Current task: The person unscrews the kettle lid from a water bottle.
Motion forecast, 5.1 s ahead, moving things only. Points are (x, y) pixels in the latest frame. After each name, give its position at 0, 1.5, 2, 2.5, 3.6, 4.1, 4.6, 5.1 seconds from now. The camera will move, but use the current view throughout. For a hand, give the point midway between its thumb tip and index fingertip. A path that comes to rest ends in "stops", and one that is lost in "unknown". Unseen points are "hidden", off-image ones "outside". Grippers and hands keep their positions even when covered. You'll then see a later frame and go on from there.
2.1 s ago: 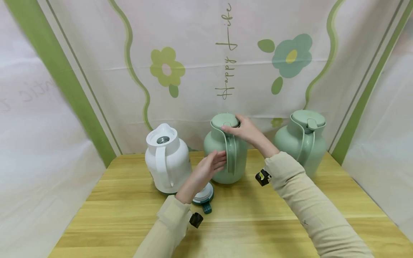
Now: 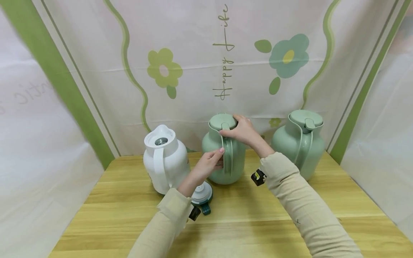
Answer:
right hand: (227, 123) (237, 120) (241, 117) (235, 118) (229, 120) (232, 120) (226, 119) (231, 120)

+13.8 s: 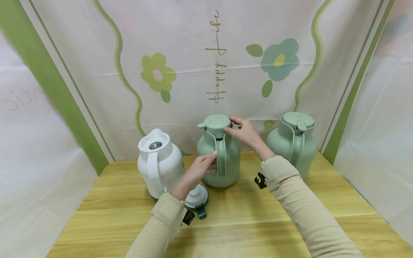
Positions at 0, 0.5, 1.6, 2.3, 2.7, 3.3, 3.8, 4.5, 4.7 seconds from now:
green and white kettle lid: (217, 121) (217, 122) (218, 122) (216, 122) (217, 122) (215, 123) (216, 119) (230, 113) (234, 113)
right hand: (226, 122) (222, 122) (227, 122) (227, 118) (220, 120) (218, 122) (220, 117) (238, 109) (245, 109)

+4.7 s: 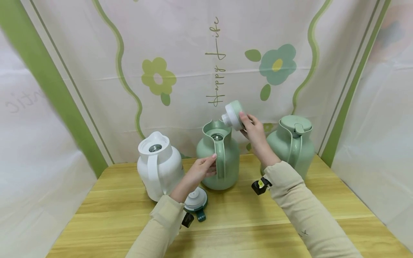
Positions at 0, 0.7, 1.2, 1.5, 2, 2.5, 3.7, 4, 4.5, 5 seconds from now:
green and white kettle lid: (234, 115) (242, 124) (251, 138) (251, 146) (252, 155) (253, 166) (252, 176) (251, 177) (251, 179) (253, 180)
right hand: (244, 112) (249, 122) (260, 136) (262, 143) (258, 156) (263, 166) (260, 175) (260, 177) (262, 183) (262, 187)

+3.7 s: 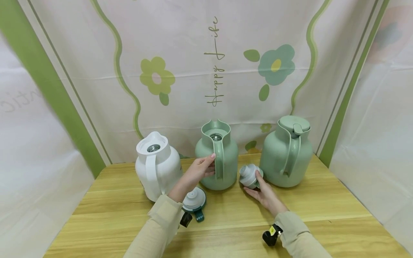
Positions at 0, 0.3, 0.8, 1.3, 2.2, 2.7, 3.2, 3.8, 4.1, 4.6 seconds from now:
right hand: (258, 175) (258, 177) (261, 183) (261, 187) (276, 179) (311, 133) (311, 121) (303, 124) stops

